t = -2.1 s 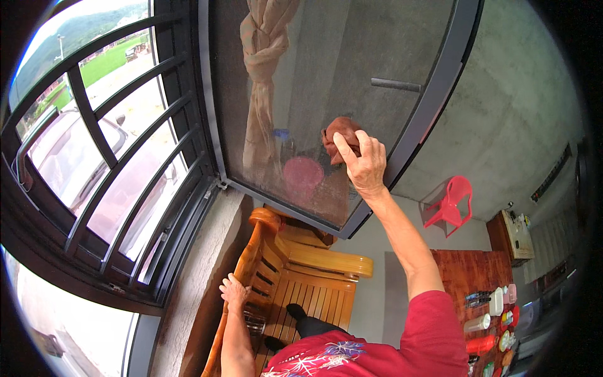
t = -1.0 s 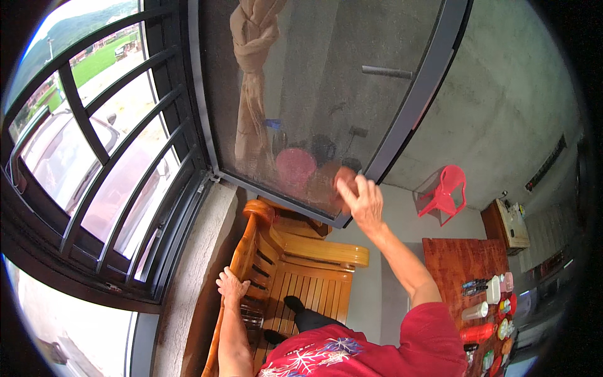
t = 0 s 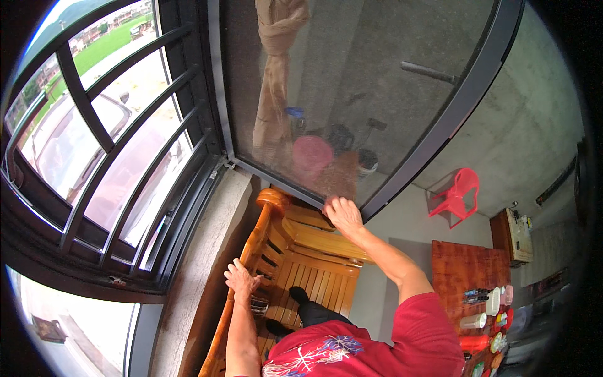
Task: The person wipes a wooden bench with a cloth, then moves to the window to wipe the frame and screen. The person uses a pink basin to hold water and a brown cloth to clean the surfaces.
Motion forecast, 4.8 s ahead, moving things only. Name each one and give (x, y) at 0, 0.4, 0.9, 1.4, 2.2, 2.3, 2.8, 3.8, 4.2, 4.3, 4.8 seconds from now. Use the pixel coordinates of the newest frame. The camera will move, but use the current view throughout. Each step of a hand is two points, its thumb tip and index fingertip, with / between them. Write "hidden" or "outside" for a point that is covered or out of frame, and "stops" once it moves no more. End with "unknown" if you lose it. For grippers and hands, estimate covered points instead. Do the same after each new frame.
brown cloth: (332, 205) (364, 208) (266, 266) (179, 244) (158, 163) (173, 144) (194, 107) (105, 240) (144, 192) (162, 163) (186, 126)
left hand: (260, 278)/(236, 260) (263, 277)/(237, 260) (270, 268)/(264, 255) (127, 293)/(116, 295) (78, 266)/(61, 292) (78, 267)/(62, 294) (77, 276)/(65, 304) (81, 262)/(64, 288) (80, 266)/(64, 293) (79, 267)/(64, 294) (79, 271)/(65, 298)
right hand: (336, 214)/(332, 207) (371, 219)/(364, 210) (279, 271)/(273, 254) (181, 244)/(176, 223) (164, 149)/(159, 140) (183, 130)/(175, 121) (191, 115)/(202, 98) (115, 265)/(104, 255) (151, 186)/(142, 174) (170, 162)/(163, 148) (189, 136)/(186, 119)

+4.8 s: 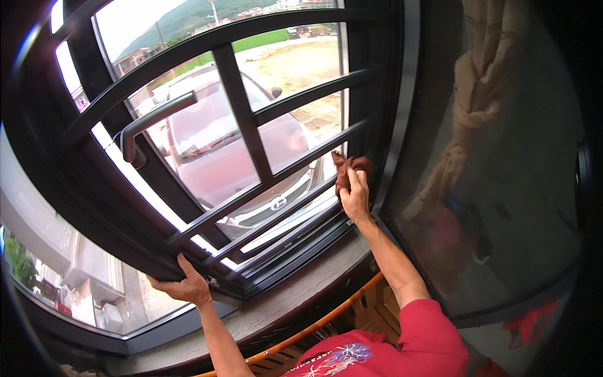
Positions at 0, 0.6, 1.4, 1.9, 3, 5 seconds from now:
brown cloth: (349, 172) (325, 152) (332, 163) (284, 192) (255, 190) (344, 203)
black barred window grille: (267, 182) (266, 183) (268, 180) (271, 182) (275, 171) (264, 182)
right hand: (347, 183)/(351, 165) (327, 155)/(324, 131) (340, 144)/(343, 125) (284, 184)/(275, 159) (264, 195)/(256, 175) (347, 191)/(357, 184)

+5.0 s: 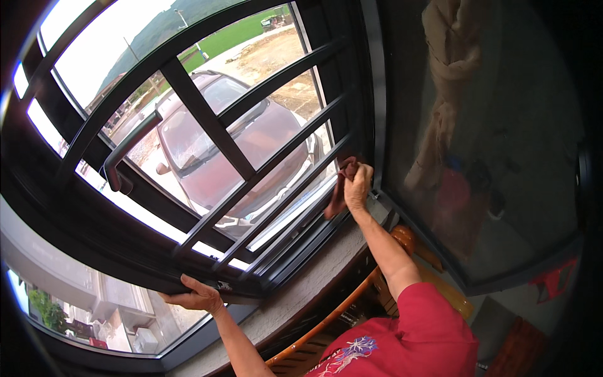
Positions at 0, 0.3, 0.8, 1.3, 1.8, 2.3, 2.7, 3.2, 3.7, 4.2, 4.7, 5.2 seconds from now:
brown cloth: (342, 184) (355, 162) (300, 215) (253, 260) (330, 199) (350, 201) (320, 228) (291, 294) (262, 249) (229, 255) (216, 232) (244, 261)
black barred window grille: (252, 180) (252, 185) (256, 175) (257, 174) (253, 179) (248, 192) (250, 184) (257, 178) (262, 175) (264, 177) (268, 178) (261, 175)
right hand: (343, 171)/(352, 162) (351, 165)/(365, 154) (295, 227)/(300, 208) (264, 264)/(258, 255) (338, 194)/(335, 178) (351, 194)/(359, 189) (315, 241)/(323, 230) (297, 296)/(289, 290) (270, 248)/(268, 242) (238, 254)/(235, 250) (224, 241)/(223, 236) (246, 262)/(243, 258)

